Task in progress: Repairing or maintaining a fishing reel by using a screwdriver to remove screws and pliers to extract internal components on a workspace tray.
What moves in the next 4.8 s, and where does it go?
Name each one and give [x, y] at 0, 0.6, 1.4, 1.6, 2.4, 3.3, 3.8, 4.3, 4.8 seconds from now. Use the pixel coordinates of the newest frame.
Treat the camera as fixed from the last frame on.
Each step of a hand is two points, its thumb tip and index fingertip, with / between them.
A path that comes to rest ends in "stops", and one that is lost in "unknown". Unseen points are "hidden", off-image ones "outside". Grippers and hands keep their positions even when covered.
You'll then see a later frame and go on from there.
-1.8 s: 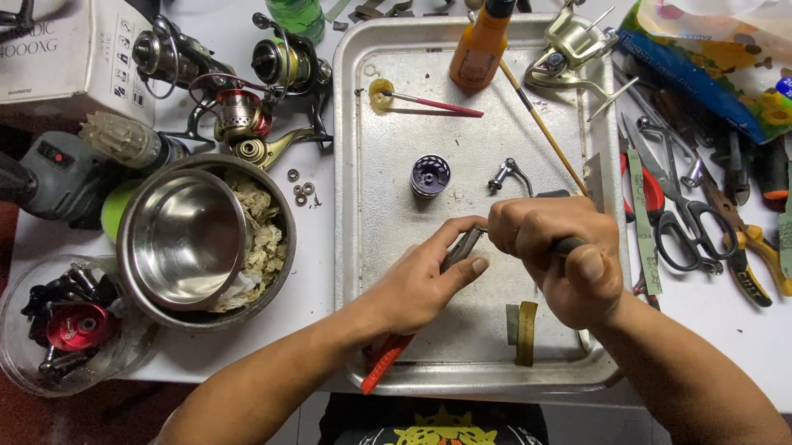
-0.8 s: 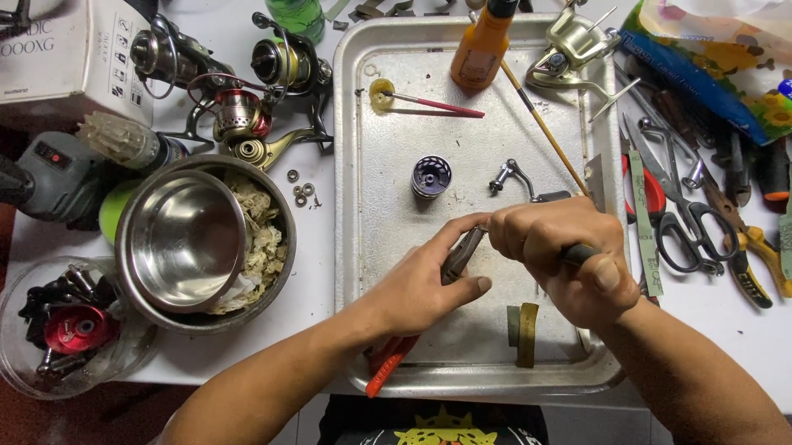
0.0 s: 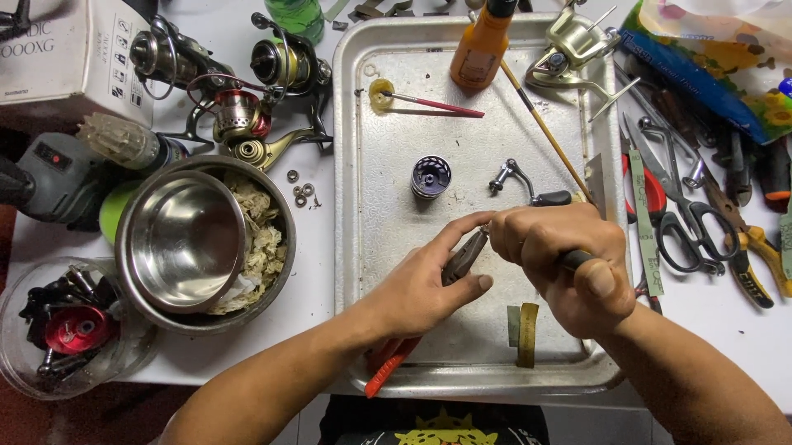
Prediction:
thin screwdriver with dark gray and yellow handle: [559, 253] [559, 253] [576, 251] [566, 254] [583, 251] [614, 219] [601, 219] [603, 249] [592, 256]
left hand: [488, 279]/[493, 216] [480, 273]/[494, 222] [482, 286]/[499, 222] [483, 282]/[496, 207] [490, 284]/[501, 221] [491, 283]/[508, 225] stops
right hand: [618, 276]/[550, 288] [615, 260]/[538, 288] [617, 263]/[573, 281] [595, 271]/[566, 283] [633, 267]/[578, 284] [700, 203]/[613, 247] [668, 207]/[599, 245] [659, 259]/[609, 281] [641, 271]/[591, 291]

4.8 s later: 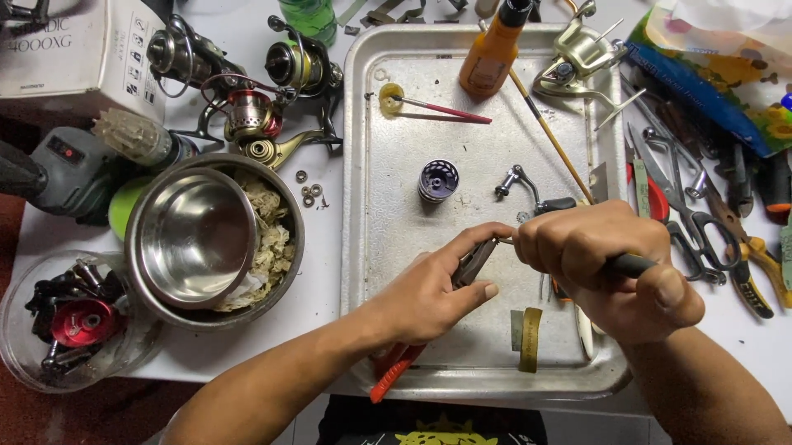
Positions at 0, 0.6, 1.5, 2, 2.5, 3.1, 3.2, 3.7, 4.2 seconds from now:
thin screwdriver with dark gray and yellow handle: [601, 258] [595, 261] [586, 262] [575, 260] [638, 292] [585, 267] [584, 268] [574, 267] [588, 276]
left hand: [494, 287]/[513, 233] [495, 285]/[511, 232] [497, 286]/[510, 229] [496, 284]/[501, 227] [496, 292]/[514, 237] [497, 287]/[508, 229] [498, 285]/[508, 228] [497, 284]/[503, 221] [497, 287]/[508, 229]
right hand: [651, 272]/[598, 294] [652, 278]/[591, 289] [628, 282]/[584, 293] [601, 277]/[576, 290] [731, 342]/[633, 327] [624, 288]/[587, 297] [620, 290]/[584, 299] [608, 292]/[573, 295] [628, 304]/[579, 311]

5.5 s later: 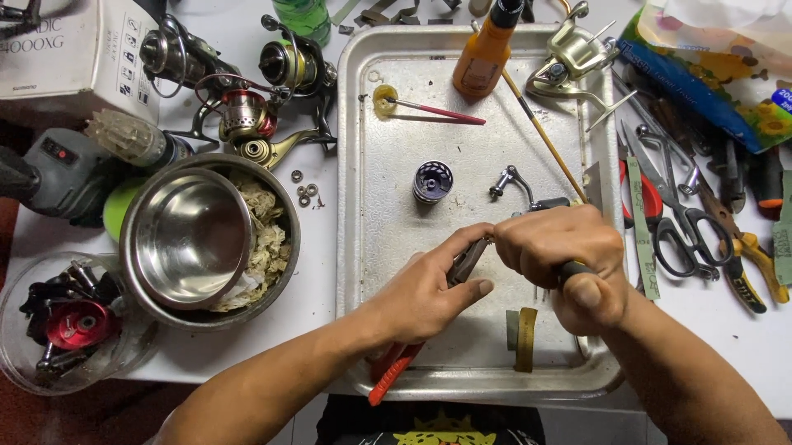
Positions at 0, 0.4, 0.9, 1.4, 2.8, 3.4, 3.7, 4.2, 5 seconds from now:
thin screwdriver with dark gray and yellow handle: [558, 263] [597, 269] [571, 262] [569, 260] [577, 257] [561, 257] [604, 265] [572, 253] [617, 278]
right hand: [582, 287]/[556, 292] [642, 292]/[588, 303] [607, 283]/[573, 297] [604, 279]/[572, 290] [613, 271]/[581, 289] [587, 271]/[570, 278] [664, 283]/[613, 299] [609, 265]/[575, 288] [679, 307]/[616, 308]

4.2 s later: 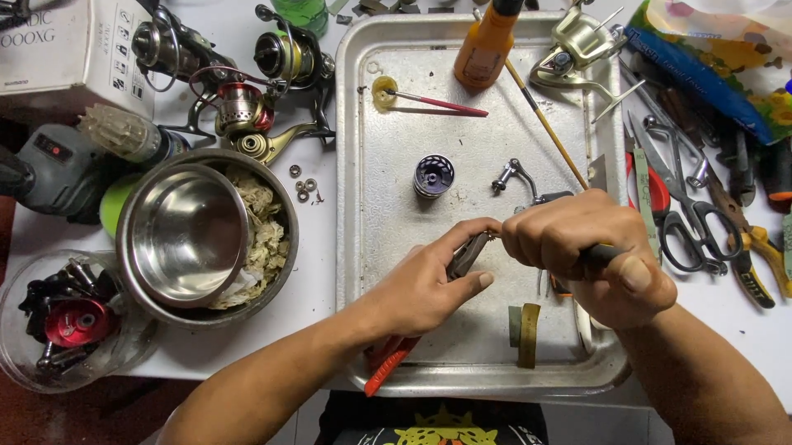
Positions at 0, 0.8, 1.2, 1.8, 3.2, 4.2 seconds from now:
thin screwdriver with dark gray and yellow handle: [579, 251] [627, 277] [583, 261] [557, 288] [563, 273] [574, 265]
right hand: [619, 265]/[581, 286] [696, 312]/[624, 308] [614, 284]/[586, 285] [564, 348]/[558, 318] [585, 298]/[570, 292] [623, 301]/[581, 295]

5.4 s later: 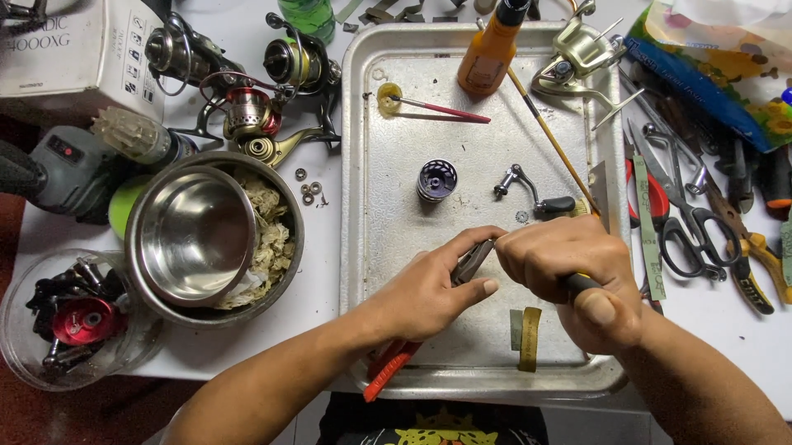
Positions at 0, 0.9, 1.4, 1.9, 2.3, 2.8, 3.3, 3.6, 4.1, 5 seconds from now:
red-handled pliers: [429, 315] [428, 315] [427, 310] [428, 302] [429, 304] [446, 288] [435, 293] [428, 296] stops
thin screwdriver with dark gray and yellow handle: [566, 277] [561, 281] [621, 244] [541, 208] [547, 202] [686, 123] outside outside outside outside
small toothed metal gear: hidden hidden [495, 236] [485, 218] [494, 212] [624, 131] [732, 83] [741, 82] [749, 95] [748, 116]
silver spinning reel body: [579, 59] [579, 59] [579, 59] [579, 59] [579, 59] [579, 59] [579, 59] [579, 59] [568, 84] [583, 140]
left hand: [497, 282]/[503, 234] [490, 283]/[505, 237] [493, 278]/[508, 228] [487, 265]/[494, 195] [488, 274]/[486, 184] [472, 271]/[505, 213] [524, 276]/[516, 208] [617, 95]/[613, 56] [589, 79]/[562, 6] [616, 170]/[614, 138]
right hand: [595, 303]/[572, 302] [570, 317]/[561, 306] [650, 254]/[618, 278] [495, 216]/[485, 225] [502, 212]/[505, 220] [630, 126]/[629, 136] [751, 72]/[751, 95] [758, 70]/[759, 96] [767, 84]/[764, 112] [786, 109]/[770, 124]

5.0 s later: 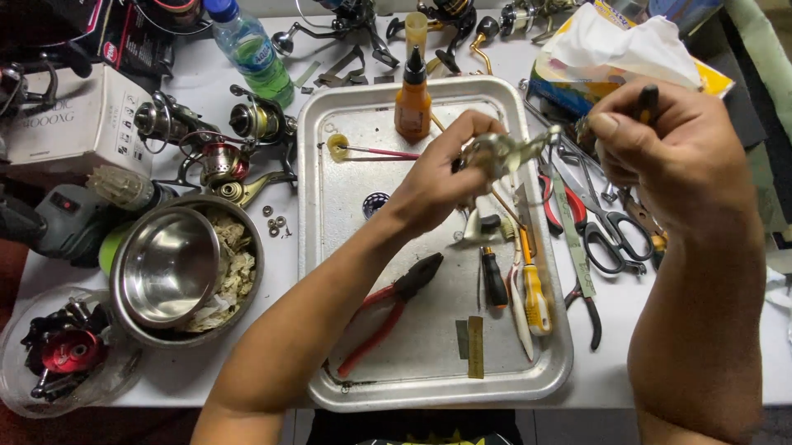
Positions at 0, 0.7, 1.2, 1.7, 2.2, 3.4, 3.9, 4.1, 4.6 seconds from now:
thin screwdriver with dark gray and yellow handle: [647, 105] [493, 238] [477, 246] [470, 251] [471, 255] [460, 261] [460, 255] [459, 253] [460, 246]
small toothed metal gear: [584, 127] [445, 250] [429, 254] [422, 256] [421, 257] [415, 258] [411, 253] stops
silver spinning reel body: [497, 161] [413, 253] [413, 256] [413, 252] [413, 252] [407, 249] stops
left hand: [497, 177]/[499, 153] [399, 262]/[411, 225] [411, 261]/[410, 225] [409, 258]/[408, 220] [412, 257]/[409, 218] [402, 260]/[413, 224] [398, 256]/[411, 223] [398, 253]/[411, 223] [399, 249]/[412, 222]
right hand: [603, 119]/[603, 132] [455, 249]/[458, 256] [437, 252]/[441, 262] [428, 255]/[433, 264] [431, 256]/[433, 265] [426, 258]/[428, 264] [419, 257]/[423, 262] [420, 255]/[424, 262] [422, 250]/[427, 263]

